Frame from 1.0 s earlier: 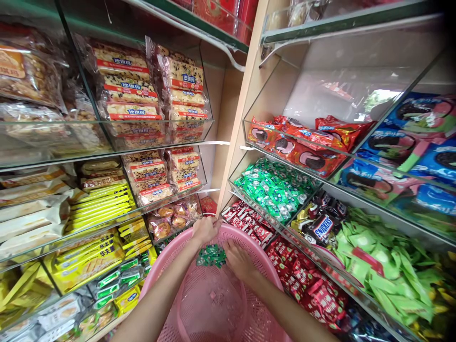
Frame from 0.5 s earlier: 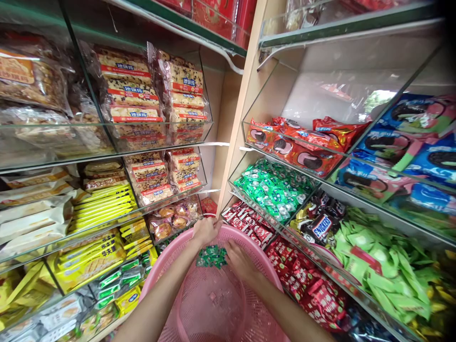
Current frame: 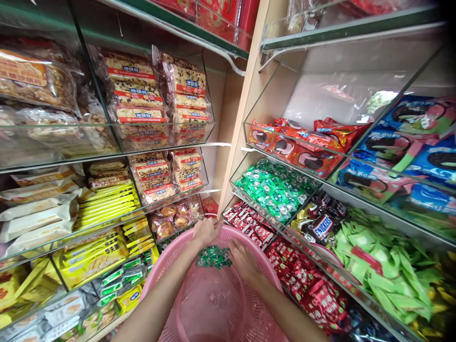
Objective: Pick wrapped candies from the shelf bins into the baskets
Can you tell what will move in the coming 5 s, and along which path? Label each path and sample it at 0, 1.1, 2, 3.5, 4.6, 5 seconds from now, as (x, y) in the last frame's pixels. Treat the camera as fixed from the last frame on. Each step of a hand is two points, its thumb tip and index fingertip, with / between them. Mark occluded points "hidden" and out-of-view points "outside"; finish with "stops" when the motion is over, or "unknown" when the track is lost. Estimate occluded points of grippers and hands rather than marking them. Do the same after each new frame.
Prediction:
pink plastic basket: (212, 296) (221, 286) (217, 282) stops
right hand: (234, 250)/(228, 248) (248, 203)/(251, 200) (277, 197)/(278, 190) (273, 191)/(268, 186) (282, 198)/(278, 191) (277, 194)/(280, 192)

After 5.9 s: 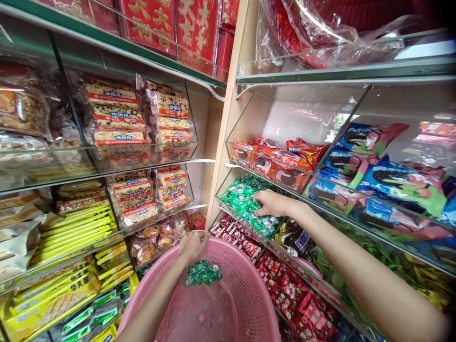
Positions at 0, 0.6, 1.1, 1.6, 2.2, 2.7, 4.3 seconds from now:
pink plastic basket: (202, 311) (201, 313) (200, 316) (199, 319) (196, 329) (194, 329) (199, 327)
handful of green wrapped candies: (257, 206) (254, 212) (253, 213) (245, 207) (211, 295) (206, 291) hidden
left hand: (209, 233)/(206, 242) (208, 234)/(204, 243) (207, 235)/(203, 243) (207, 235)/(204, 242) (205, 239)/(200, 247) (201, 239)/(197, 248) (206, 237)/(201, 246)
right hand: (256, 215)/(258, 208) (255, 222)/(257, 216) (256, 221)/(256, 216) (243, 215)/(244, 210) (217, 304)/(212, 295) (217, 290)/(207, 286) (209, 285)/(209, 265)

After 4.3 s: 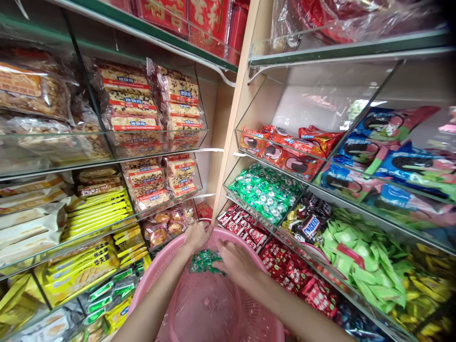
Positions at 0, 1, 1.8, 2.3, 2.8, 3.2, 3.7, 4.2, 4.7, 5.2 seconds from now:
pink plastic basket: (208, 301) (207, 298) (208, 295) (207, 294) (207, 294) (206, 294) (207, 294) (207, 293) stops
handful of green wrapped candies: hidden (260, 190) (262, 204) (264, 204) (271, 205) (274, 203) (271, 210) (268, 195) (263, 195) (263, 195)
right hand: (217, 265)/(217, 248) (259, 197)/(259, 194) (265, 212)/(258, 207) (268, 214)/(262, 208) (277, 214)/(274, 212) (275, 213)/(275, 204) (273, 217)/(272, 210) (265, 202)/(270, 195) (261, 203)/(265, 198) (261, 203)/(265, 199)

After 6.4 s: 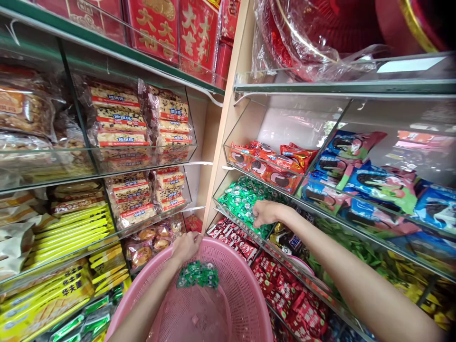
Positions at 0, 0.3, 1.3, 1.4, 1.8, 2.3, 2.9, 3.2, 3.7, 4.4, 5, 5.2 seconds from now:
pink plastic basket: (194, 315) (194, 315) (193, 318) (194, 319) (196, 323) (193, 327) (195, 321) (198, 319) (193, 317) stops
handful of green wrapped candies: (254, 218) (255, 218) (256, 209) (256, 208) (207, 253) (198, 273) hidden hidden hidden hidden hidden hidden
handful of green wrapped candies: hidden hidden hidden hidden hidden hidden hidden hidden hidden (243, 196) (248, 205) (246, 209)
right hand: (256, 228)/(260, 224) (256, 229)/(260, 223) (256, 219)/(263, 216) (256, 217)/(263, 214) (212, 264)/(214, 254) (204, 269)/(201, 271) (206, 264)/(202, 259) (226, 217)/(223, 214) (228, 211)/(232, 207) (245, 202)/(241, 198) (247, 214)/(250, 209) (243, 218)/(247, 215)

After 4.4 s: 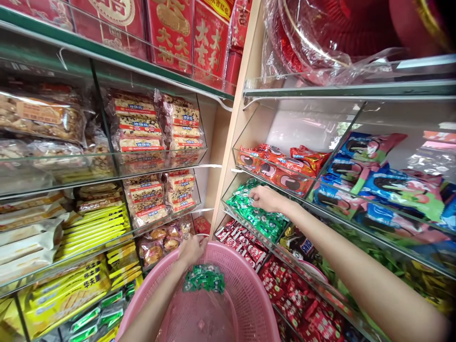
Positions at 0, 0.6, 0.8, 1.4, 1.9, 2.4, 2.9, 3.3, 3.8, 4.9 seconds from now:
handful of green wrapped candies: (252, 199) (257, 207) (255, 211) (253, 213) (255, 210) (266, 207) (265, 206) (240, 218) (201, 274) (206, 287)
right hand: (254, 204)/(249, 201) (256, 216)/(259, 212) (252, 220)/(256, 217) (252, 221)/(253, 215) (253, 216)/(256, 213) (268, 208)/(267, 211) (265, 210)/(265, 209) (244, 225)/(240, 220) (201, 295)/(202, 284) (210, 292)/(207, 282)

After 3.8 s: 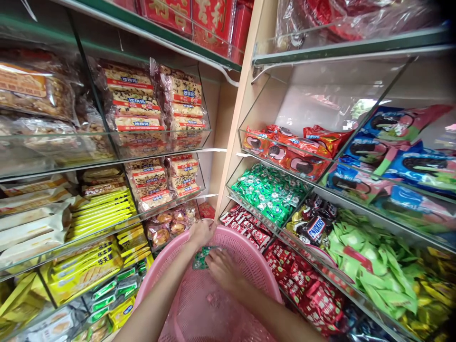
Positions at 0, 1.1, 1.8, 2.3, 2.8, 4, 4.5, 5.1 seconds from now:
pink plastic basket: (210, 298) (211, 298) (217, 307) (205, 305) (215, 300) (209, 285) stops
handful of green wrapped candies: (207, 255) (211, 266) (216, 276) hidden hidden hidden hidden hidden
handful of green wrapped candies: hidden hidden hidden hidden hidden hidden (257, 194) (271, 189)
left hand: (218, 222)/(213, 229) (222, 222)/(218, 226) (227, 229)/(220, 235) (222, 229)/(217, 235) (227, 235)/(221, 240) (224, 230)/(215, 233) stops
right hand: (207, 273)/(208, 263) (215, 270)/(212, 262) (215, 283)/(217, 269) (210, 278)/(211, 264) (218, 279)/(219, 274) (265, 190)/(268, 192) (250, 196)/(260, 196) (265, 199)/(268, 195)

